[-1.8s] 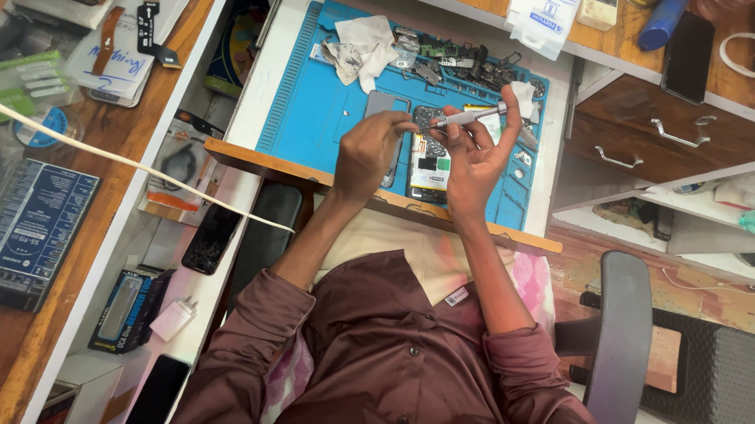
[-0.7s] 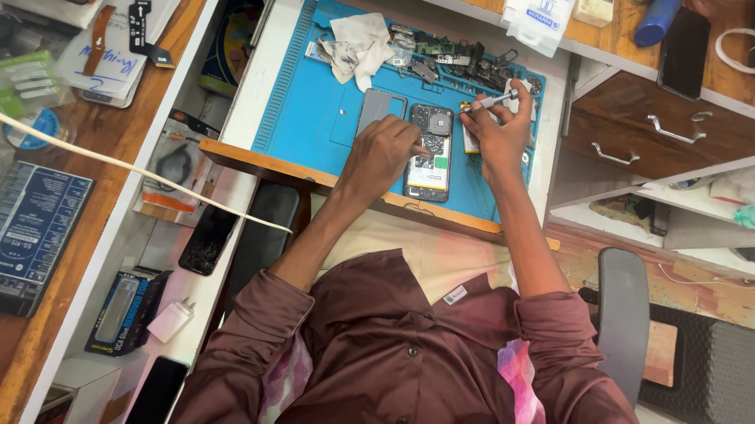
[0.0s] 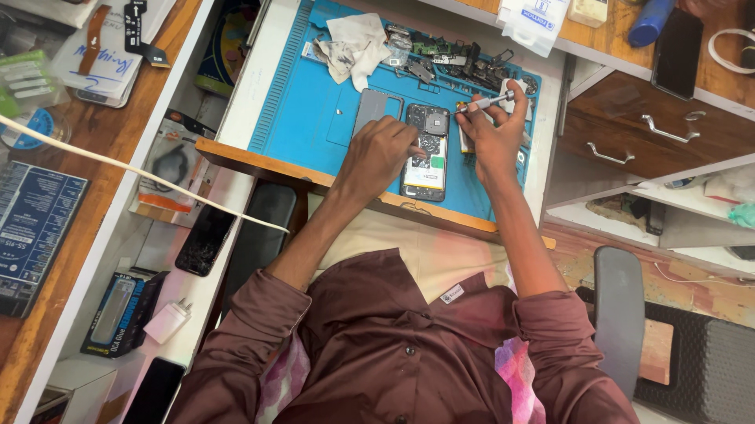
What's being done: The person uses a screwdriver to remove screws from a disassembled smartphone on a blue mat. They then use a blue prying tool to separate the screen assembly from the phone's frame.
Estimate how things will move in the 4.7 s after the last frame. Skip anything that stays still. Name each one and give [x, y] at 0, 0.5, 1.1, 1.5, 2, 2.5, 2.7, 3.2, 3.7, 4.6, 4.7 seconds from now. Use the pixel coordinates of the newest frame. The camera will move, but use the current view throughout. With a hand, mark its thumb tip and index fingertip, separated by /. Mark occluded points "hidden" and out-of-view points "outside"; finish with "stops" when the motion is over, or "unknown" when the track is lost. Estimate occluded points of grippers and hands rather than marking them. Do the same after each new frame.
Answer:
silver precision screwdriver: [485, 102] [487, 102] [488, 103] [490, 105] [491, 103] [494, 97] [491, 98] [486, 98] [460, 95] [467, 96] [468, 93]
left hand: [423, 151]/[414, 141] [423, 151]/[413, 145] [432, 140]/[442, 122] [437, 133]/[443, 118] [436, 131]/[444, 112] [442, 136]/[445, 113] [441, 137]/[444, 114] [444, 137]/[443, 114] [434, 132]/[422, 128] [429, 127]/[421, 129] [426, 126]/[421, 128]
right hand: [472, 107]/[508, 83] [473, 106]/[510, 83] [474, 107]/[515, 84] [480, 106]/[519, 87] [477, 110]/[518, 82] [480, 104]/[528, 66] [477, 104]/[526, 63] [473, 104]/[519, 62] [463, 109]/[459, 68] [465, 105]/[478, 57] [459, 102]/[476, 60]

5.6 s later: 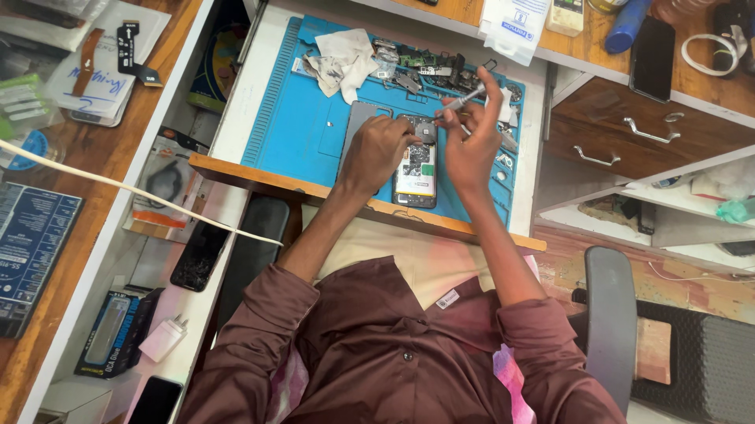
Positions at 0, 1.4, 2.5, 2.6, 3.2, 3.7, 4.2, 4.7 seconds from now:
silver precision screwdriver: [455, 105] [451, 106] [447, 102] [447, 102] [443, 100] [439, 101] [431, 103] [427, 103]
left hand: [419, 140]/[407, 138] [411, 136]/[403, 134] [397, 131]/[392, 130] [399, 134]/[392, 134] [395, 120]/[392, 126] [397, 112]/[387, 120] [403, 120]/[389, 124] [407, 129]/[395, 129]
right hand: [446, 108]/[482, 71] [441, 115]/[481, 76] [438, 105]/[471, 70] [437, 105]/[471, 67] [431, 104]/[460, 65] [427, 105]/[452, 66] [433, 108]/[435, 70] [432, 111]/[432, 71]

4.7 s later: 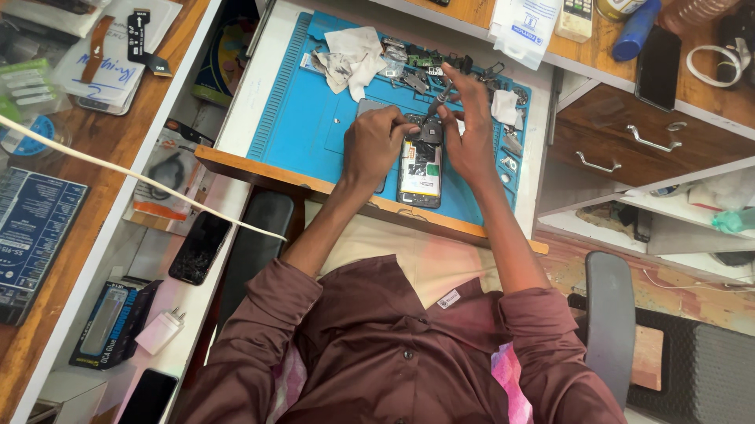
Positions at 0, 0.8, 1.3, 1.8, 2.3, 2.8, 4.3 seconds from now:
silver precision screwdriver: [439, 101] [440, 102] [443, 102] [446, 102] [447, 102] [455, 92] [430, 93]
left hand: [416, 127]/[404, 127] [417, 130]/[406, 128] [415, 129]/[407, 128] [413, 124]/[405, 129] [403, 124]/[402, 127] [414, 124]/[404, 126] [365, 82]/[374, 97]
right hand: [443, 109]/[446, 69] [439, 108]/[467, 64] [437, 108]/[470, 67] [440, 107]/[477, 65] [443, 106]/[478, 66] [452, 97]/[488, 62] [426, 101]/[433, 63]

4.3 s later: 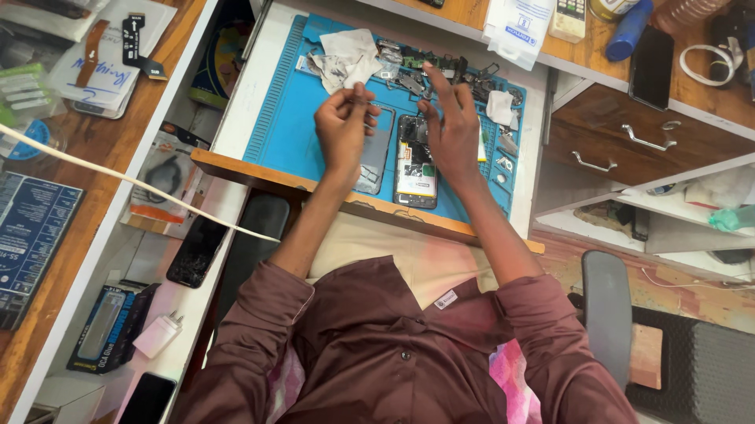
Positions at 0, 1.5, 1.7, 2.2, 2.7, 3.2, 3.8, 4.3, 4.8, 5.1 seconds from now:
silver precision screwdriver: [427, 94] [473, 119] [467, 118] [470, 118] [471, 118] [470, 118] [476, 119] [472, 137] [476, 139] [485, 159]
left hand: [362, 84]/[372, 99] [423, 136]/[422, 127] [422, 137]/[423, 126] [425, 134]/[429, 125] [428, 134]/[431, 120] [428, 138]/[431, 118] [423, 138]/[425, 124] [422, 151]/[424, 140] [405, 121]/[404, 112] [390, 99]/[384, 99]
right hand: [423, 102]/[429, 65] [459, 123]/[509, 93] [450, 124]/[502, 91] [455, 123]/[505, 94] [458, 122]/[503, 94] [456, 124]/[502, 94] [468, 123]/[506, 98] [466, 137]/[498, 119] [466, 140]/[498, 122] [479, 161]/[507, 138]

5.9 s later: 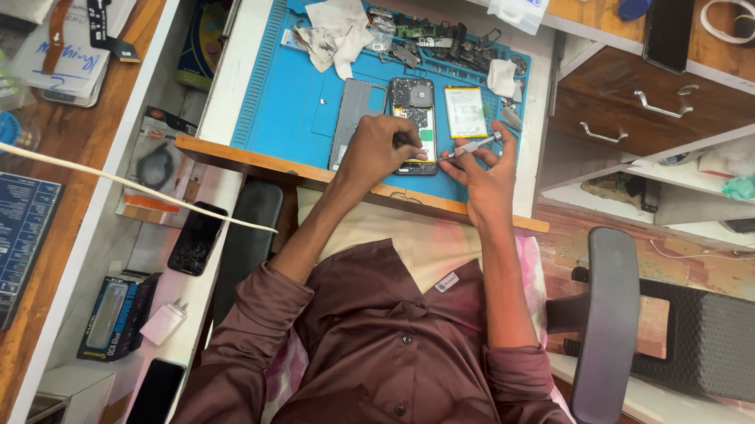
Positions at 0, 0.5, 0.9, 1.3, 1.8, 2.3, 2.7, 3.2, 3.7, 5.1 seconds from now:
silver precision screwdriver: [471, 147] [472, 146] [458, 146] [453, 152] [450, 152] [447, 151] [455, 153] [456, 154] [456, 154] [462, 156]
left hand: [423, 155]/[417, 144] [423, 159]/[420, 150] [420, 158]/[421, 150] [423, 163]/[417, 157] [424, 167]/[418, 158] [425, 172]/[416, 162] [425, 175]/[417, 164] [426, 174]/[417, 164] [427, 171]/[421, 164] [429, 192]/[439, 140]
right hand: [459, 153]/[494, 123] [462, 154]/[499, 118] [449, 158]/[478, 110] [459, 157]/[464, 125] [445, 164]/[458, 128] [442, 162]/[458, 122] [445, 158]/[490, 122] [445, 160]/[490, 126] [445, 162]/[490, 127] [450, 163]/[481, 126]

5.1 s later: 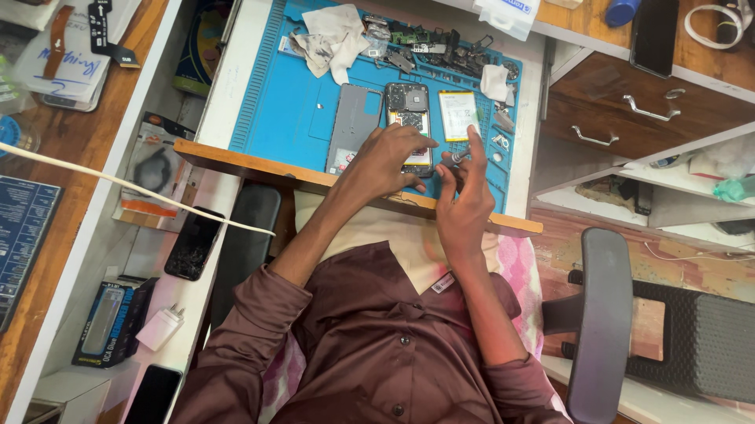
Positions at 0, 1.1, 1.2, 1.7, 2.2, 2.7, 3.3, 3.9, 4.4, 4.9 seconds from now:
silver precision screwdriver: [457, 158] [443, 160] [442, 157] [393, 108] [370, 101] [372, 100] [431, 114] [436, 114] [438, 114] [465, 139]
left hand: [425, 194]/[435, 143] [423, 166]/[427, 136] [409, 126]/[414, 110] [293, 76]/[288, 66] [296, 75]/[293, 65] [308, 78]/[307, 68] [401, 146]/[395, 122] [398, 131]/[396, 122] stops
right hand: [446, 165]/[475, 129] [449, 169]/[454, 133] [439, 168]/[450, 128] [378, 120]/[406, 72] [361, 111]/[384, 64] [361, 107]/[390, 64] [425, 115]/[456, 88] [429, 114]/[462, 89] [432, 114]/[465, 89] [452, 140]/[484, 115]

